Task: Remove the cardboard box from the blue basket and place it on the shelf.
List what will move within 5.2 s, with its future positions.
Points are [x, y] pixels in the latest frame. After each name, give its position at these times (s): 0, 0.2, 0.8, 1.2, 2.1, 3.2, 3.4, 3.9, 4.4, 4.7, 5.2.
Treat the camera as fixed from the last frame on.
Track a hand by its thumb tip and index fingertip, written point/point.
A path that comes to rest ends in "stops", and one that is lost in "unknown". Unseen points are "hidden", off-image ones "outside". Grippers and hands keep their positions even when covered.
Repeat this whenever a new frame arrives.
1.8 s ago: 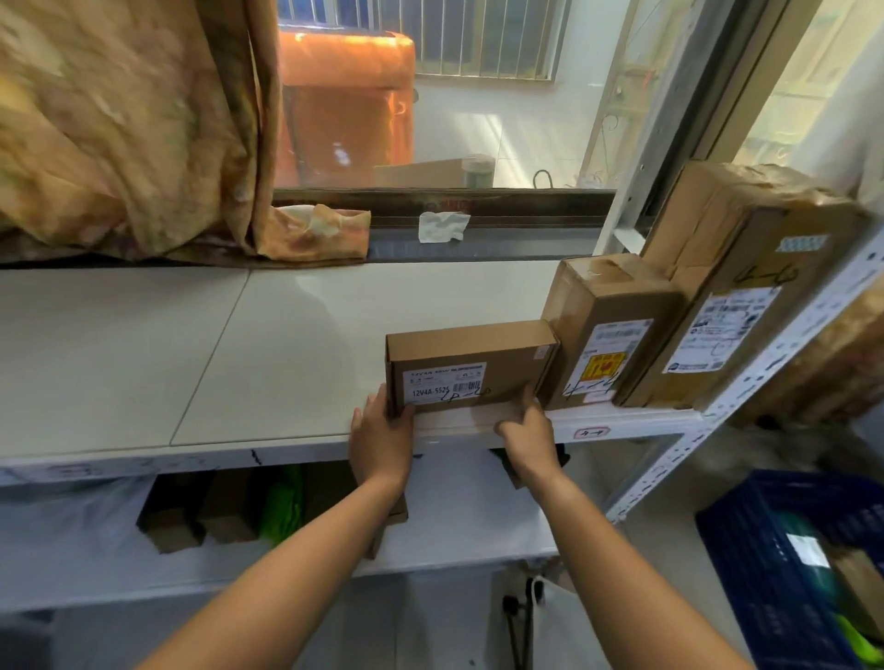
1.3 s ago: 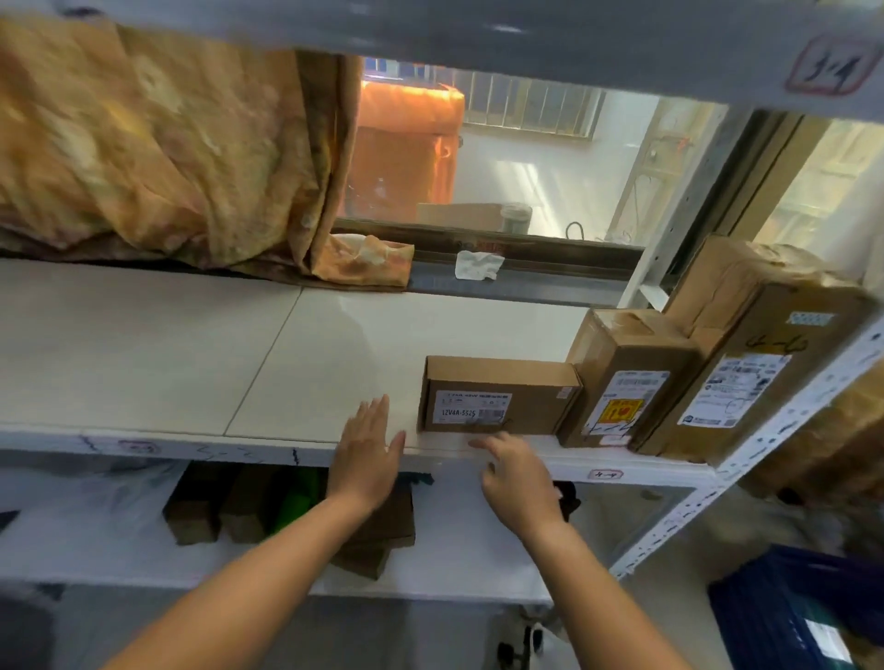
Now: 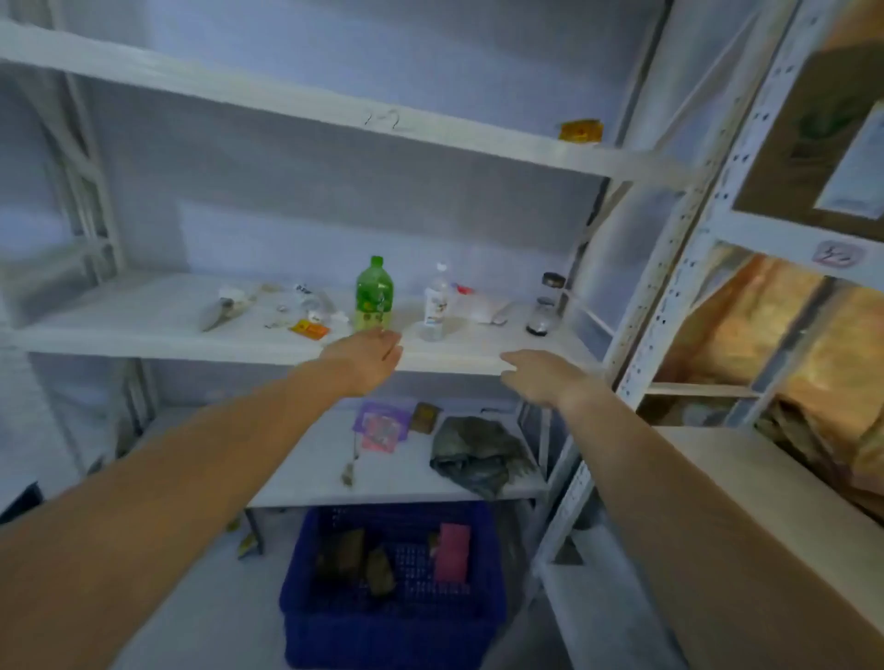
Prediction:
cardboard box marked 4-3: [341, 554] [341, 554] [341, 554] [341, 554] [348, 558] [390, 324] [406, 259] [581, 123] [866, 197] outside outside
left hand: [396, 345]/[396, 328] [371, 398]/[368, 393] [346, 484]/[337, 483] [322, 549]/[317, 539] [321, 581]/[303, 579] [383, 366]/[368, 357] [384, 300]/[366, 270] [541, 179]/[529, 146] [769, 282]/[746, 232] [795, 419]/[790, 355] outside
right hand: [502, 369]/[502, 351] [461, 416]/[461, 420] [406, 488]/[409, 485] [365, 574]/[366, 561] [364, 557]/[368, 564] [408, 346]/[418, 328] [420, 287]/[438, 260] [567, 202]/[621, 137] [848, 293]/outside [864, 457]/outside outside

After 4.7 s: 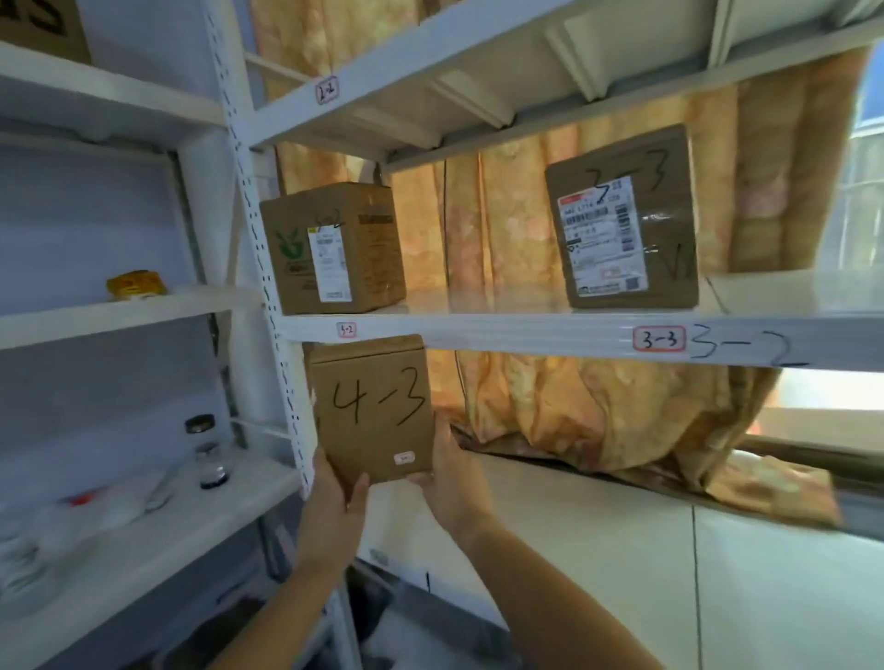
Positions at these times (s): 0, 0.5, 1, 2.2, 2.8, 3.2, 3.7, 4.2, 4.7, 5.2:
cardboard box marked 4-3: [373, 410] [634, 505] [703, 577] [714, 605] [732, 601] stops
left hand: [366, 472]/[337, 428] [608, 562]/[590, 516] [647, 621]/[648, 567] outside/[644, 617] [609, 666]/[601, 603] [366, 497]/[358, 480] outside outside outside outside
right hand: [411, 471]/[433, 405] [688, 577]/[689, 536] [747, 668]/[755, 640] outside outside [436, 475]/[441, 456] [131, 467]/[135, 449] outside outside outside

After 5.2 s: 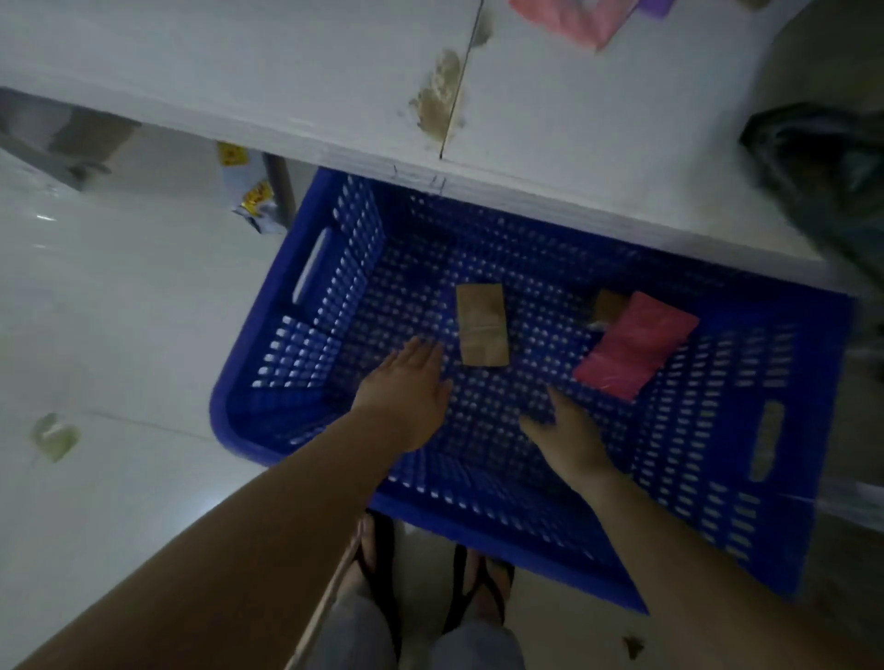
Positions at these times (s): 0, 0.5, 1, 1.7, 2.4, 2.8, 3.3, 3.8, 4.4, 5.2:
small taped cardboard box marked 4-2: [482, 325] [479, 321] [504, 339] hidden hidden hidden hidden hidden hidden hidden
left hand: [447, 373]/[436, 333] [438, 375]/[436, 347] [489, 368]/[482, 365] unknown
right hand: [513, 410]/[540, 380] [453, 355]/[518, 335] [543, 372]/[484, 379] unknown

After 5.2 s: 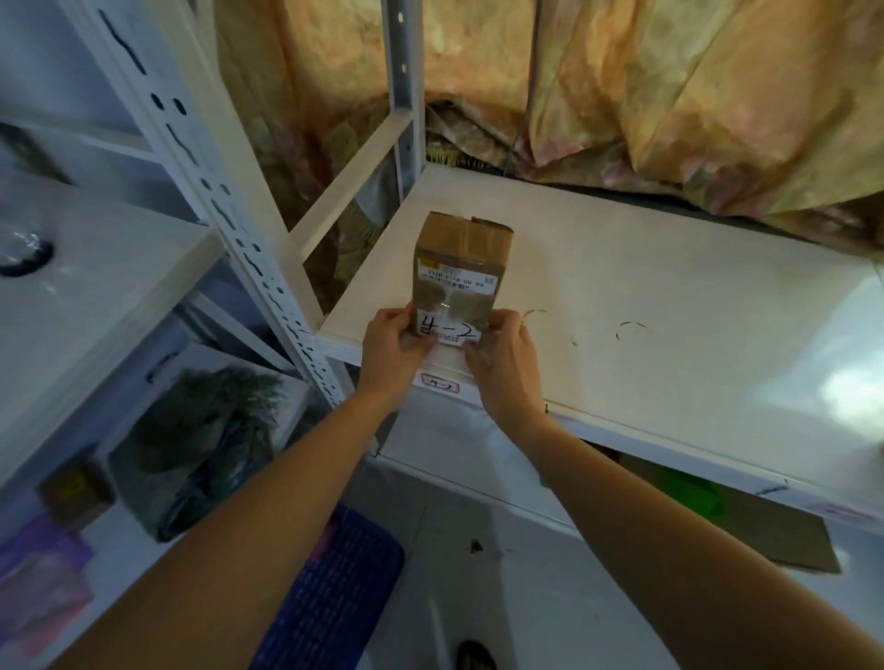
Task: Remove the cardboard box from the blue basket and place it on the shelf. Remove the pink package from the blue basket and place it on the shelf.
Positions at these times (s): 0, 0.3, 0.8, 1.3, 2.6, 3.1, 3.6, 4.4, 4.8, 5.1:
small taped cardboard box marked 4-2: [460, 280] [459, 285] [454, 305] stops
pink bubble mailer marked 2-2: [322, 541] [322, 541] [322, 541] [322, 541] [294, 525] [303, 563] [260, 605] outside hidden hidden
left hand: [437, 332]/[425, 317] [426, 338]/[418, 316] [307, 499]/[283, 438] outside [289, 614]/[278, 603] [281, 602]/[276, 611] [269, 623]/[262, 615] outside unknown
right hand: [466, 341]/[483, 324] [463, 354]/[481, 327] [464, 464]/[460, 427] [54, 630]/[98, 593] [291, 572]/[315, 533] [306, 558]/[305, 565] [277, 586]/[277, 584] outside unknown

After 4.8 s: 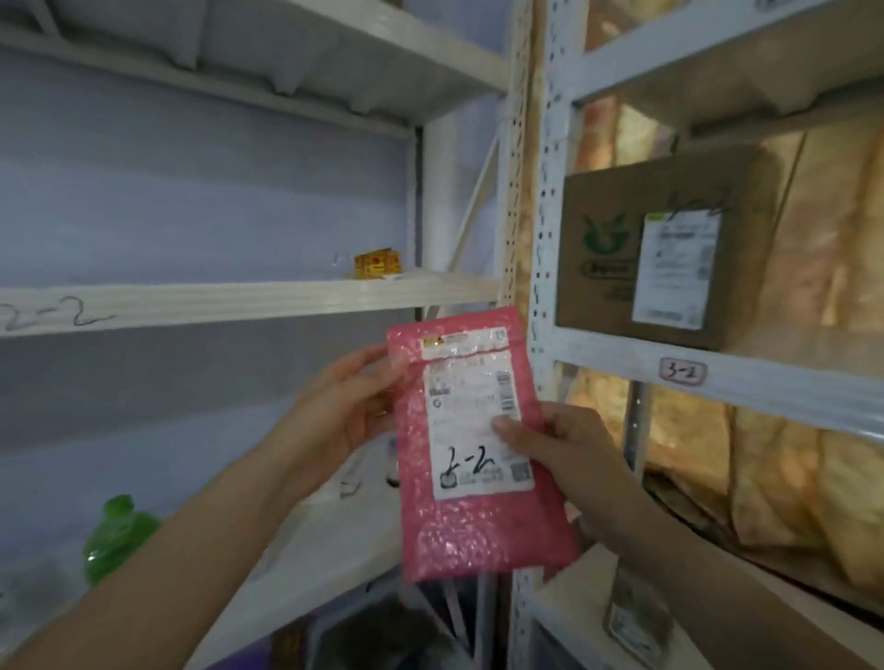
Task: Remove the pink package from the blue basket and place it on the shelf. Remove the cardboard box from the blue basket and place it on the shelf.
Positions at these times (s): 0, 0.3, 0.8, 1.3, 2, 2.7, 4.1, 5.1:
pink bubble mailer marked 2-2: [477, 443] [600, 305] [664, 250] [670, 172] outside hidden hidden hidden
left hand: [419, 371]/[427, 355] [587, 344]/[580, 305] [632, 277]/[610, 219] [625, 221]/[608, 151] outside outside outside outside
right hand: [493, 423]/[485, 430] [689, 286]/[663, 285] [756, 246]/[722, 243] [724, 160]/[722, 73] outside outside outside outside

